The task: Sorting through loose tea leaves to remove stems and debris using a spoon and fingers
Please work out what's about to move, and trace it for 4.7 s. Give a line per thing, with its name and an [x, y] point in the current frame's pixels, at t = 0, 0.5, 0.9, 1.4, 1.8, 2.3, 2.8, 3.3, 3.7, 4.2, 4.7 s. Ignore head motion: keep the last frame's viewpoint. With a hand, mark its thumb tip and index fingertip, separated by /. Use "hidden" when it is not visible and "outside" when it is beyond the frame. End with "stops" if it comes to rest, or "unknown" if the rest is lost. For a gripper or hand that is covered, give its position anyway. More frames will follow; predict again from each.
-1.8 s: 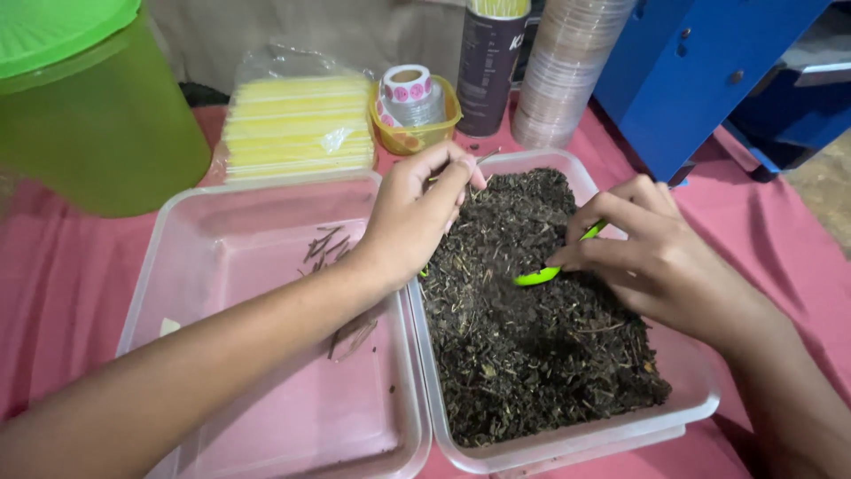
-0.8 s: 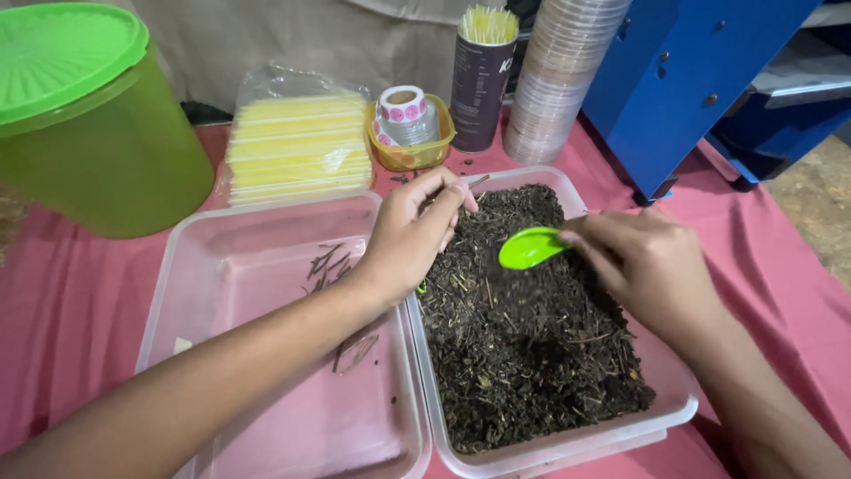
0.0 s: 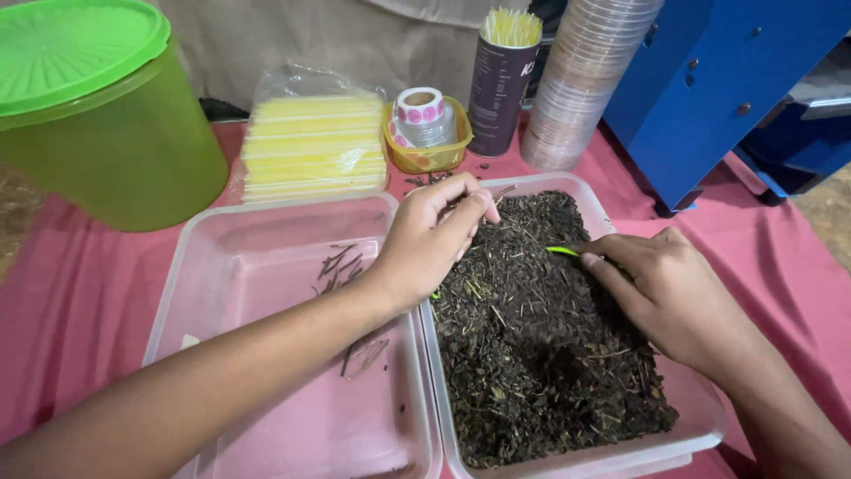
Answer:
green plastic spoon: [574, 253] [572, 243] [565, 265] [583, 274] [574, 302] [612, 231] [631, 258] [620, 362] [615, 312] [642, 280] [645, 359]
thin brown tea stem: [500, 194] hidden hidden hidden [518, 218] stops
left hand: [486, 200]/[491, 221] [500, 208]/[503, 234] [501, 208]/[504, 236] [508, 216]/[505, 243] [509, 218]/[507, 244] [505, 220]/[507, 245] stops
right hand: [589, 262]/[581, 254] [601, 250]/[582, 238] [598, 276]/[584, 253] [603, 261]/[606, 271] [584, 312]/[590, 292] [628, 234]/[632, 216] [640, 264]/[658, 248] [608, 355]/[664, 359] [584, 325]/[604, 324] [690, 279]/[658, 263] [643, 346]/[659, 344]

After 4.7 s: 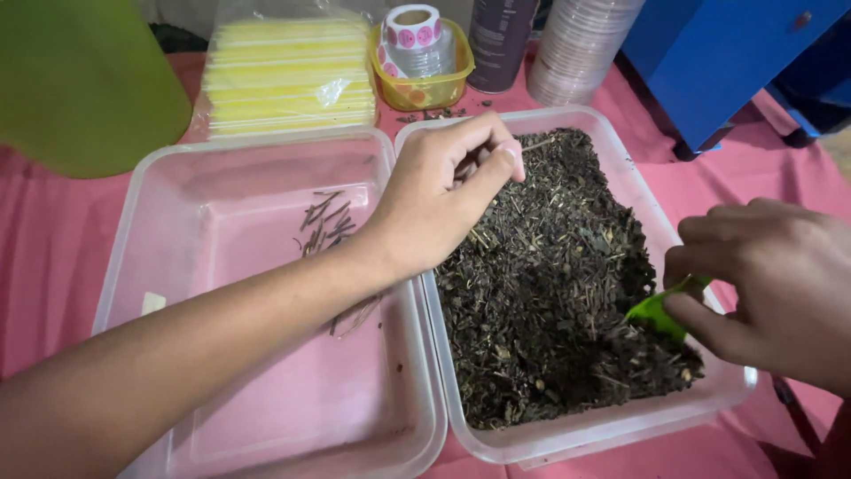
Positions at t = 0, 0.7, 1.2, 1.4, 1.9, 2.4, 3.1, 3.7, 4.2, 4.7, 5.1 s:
green plastic spoon: [661, 309] [658, 317] [634, 272] [617, 269] [593, 224] [627, 194] [651, 310] [636, 266] [588, 222] [601, 217] [646, 163]
thin brown tea stem: [532, 146] [536, 146] [534, 146] [533, 144] [526, 137] [525, 134] [531, 136] [526, 137] [527, 133] [524, 131] [528, 139]
right hand: [660, 295]/[676, 293] [662, 328]/[649, 317] [650, 297]/[625, 270] [643, 288]/[620, 264] [653, 182]/[610, 206] [686, 162]/[651, 169] [647, 284]/[639, 278] [650, 271]/[647, 260] [653, 196]/[608, 198] [690, 154]/[653, 216] [762, 118]/[686, 158]

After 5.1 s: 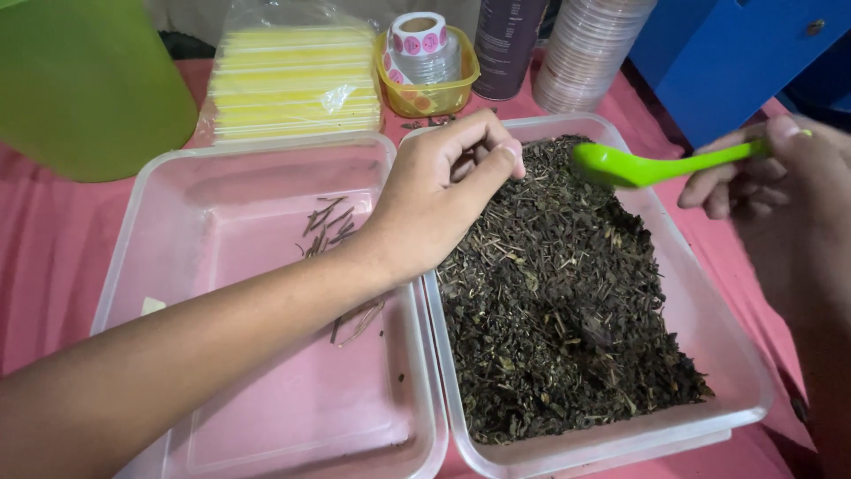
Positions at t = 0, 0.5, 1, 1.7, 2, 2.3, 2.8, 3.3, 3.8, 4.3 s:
green plastic spoon: [652, 170] [611, 171] [610, 192] stops
thin brown tea stem: [531, 145] [564, 196] [574, 220] [583, 226] [577, 232] [575, 230] [582, 230] [424, 277] [391, 309] [365, 333]
left hand: [517, 153]/[517, 179] [548, 210]/[536, 211] [560, 227]/[549, 228] [571, 225]/[548, 241] [569, 242]/[555, 240] [567, 246]/[558, 236] [573, 227]/[560, 218] [414, 292]/[359, 277] [333, 346]/[329, 329] [329, 346]/[346, 341]
right hand: [771, 124]/[693, 165] [648, 207]/[630, 181] [601, 232]/[602, 224] [603, 236]/[602, 235] [595, 241]/[604, 235] [597, 240]/[610, 236] [595, 246]/[598, 235] [464, 286]/[454, 241] [382, 313]/[388, 283] [431, 194]/[453, 166]

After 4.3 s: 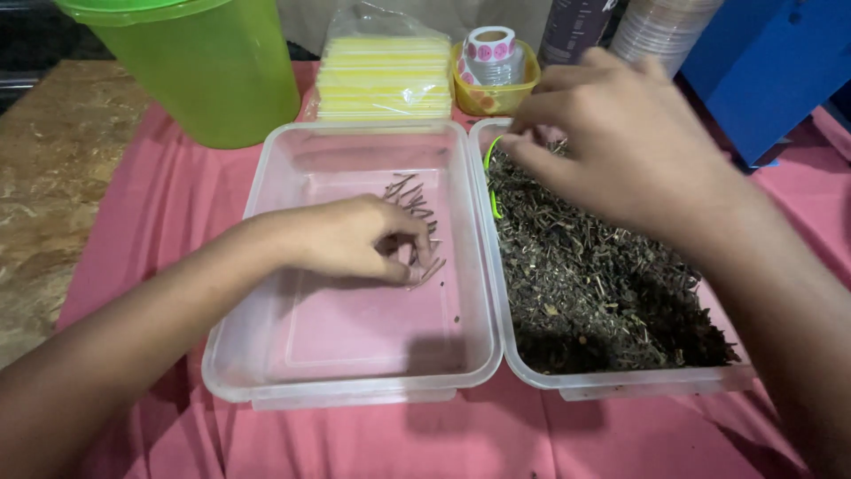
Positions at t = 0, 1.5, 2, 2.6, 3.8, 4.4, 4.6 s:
green plastic spoon: [649, 176] [649, 176] [649, 176] [652, 182] [664, 167] [642, 193] [645, 184]
left hand: [402, 276]/[414, 275] [606, 185]/[603, 183] [602, 189]/[599, 188] [603, 185]/[593, 181] [592, 153]/[582, 160] [585, 155]/[580, 156] [577, 142]/[574, 146]
right hand: [501, 151]/[518, 135] [605, 248]/[595, 220] [606, 240]/[613, 235] [654, 193]/[657, 171] [725, 194]/[703, 174] [683, 194]/[686, 207] [667, 187]/[672, 189]

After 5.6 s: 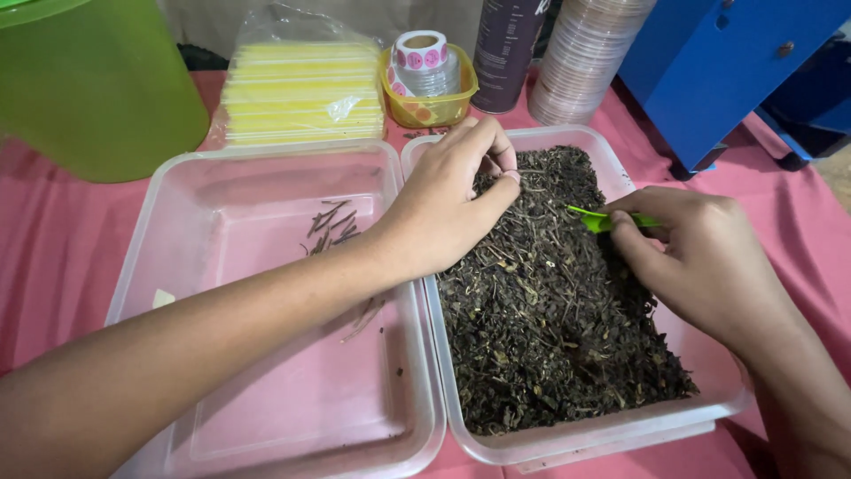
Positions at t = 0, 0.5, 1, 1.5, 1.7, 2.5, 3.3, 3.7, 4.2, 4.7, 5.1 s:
green plastic spoon: [602, 220] [583, 185] [625, 178] [619, 149] [603, 148] [619, 187] [624, 207] [630, 244] [591, 199] [609, 191] [609, 225]
left hand: [510, 179]/[506, 176] [510, 168]/[505, 175] stops
right hand: [623, 224]/[608, 228] [618, 200]/[594, 167] [637, 179]/[638, 156] [657, 161]/[645, 116] [634, 166]/[621, 122] [656, 205]/[670, 233] [674, 213]/[660, 205] [665, 238]/[645, 249] [631, 217]/[598, 197] [659, 212]/[629, 180] [634, 225]/[610, 218]

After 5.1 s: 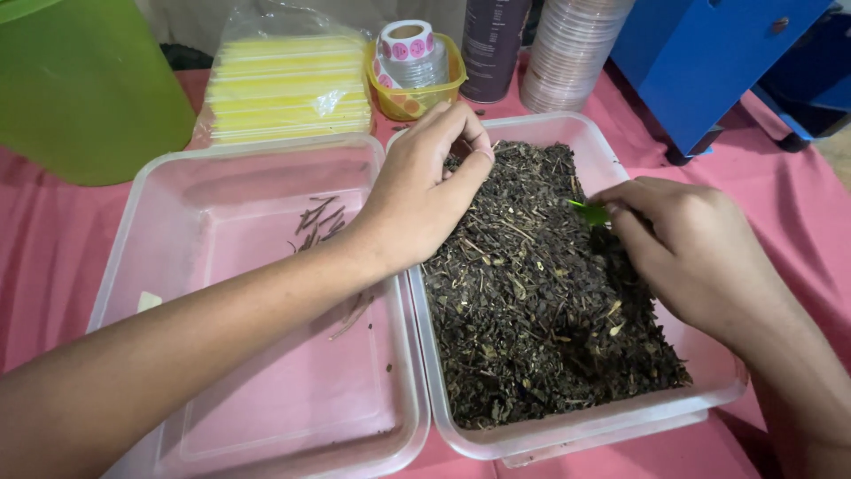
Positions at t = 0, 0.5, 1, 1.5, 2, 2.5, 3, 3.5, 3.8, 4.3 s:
green plastic spoon: [594, 212] [585, 167] [600, 142] [567, 159] [568, 145] [579, 158] [580, 163] [581, 167] [549, 149] [587, 142]
right hand: [621, 212]/[598, 205] [627, 186]/[606, 140] [627, 147]/[622, 135] [591, 148]/[619, 174] [577, 140]/[567, 142] [599, 156]/[577, 151] [606, 157]/[608, 166] [599, 158]/[584, 164] [598, 157]/[566, 139] [623, 149]/[593, 126]

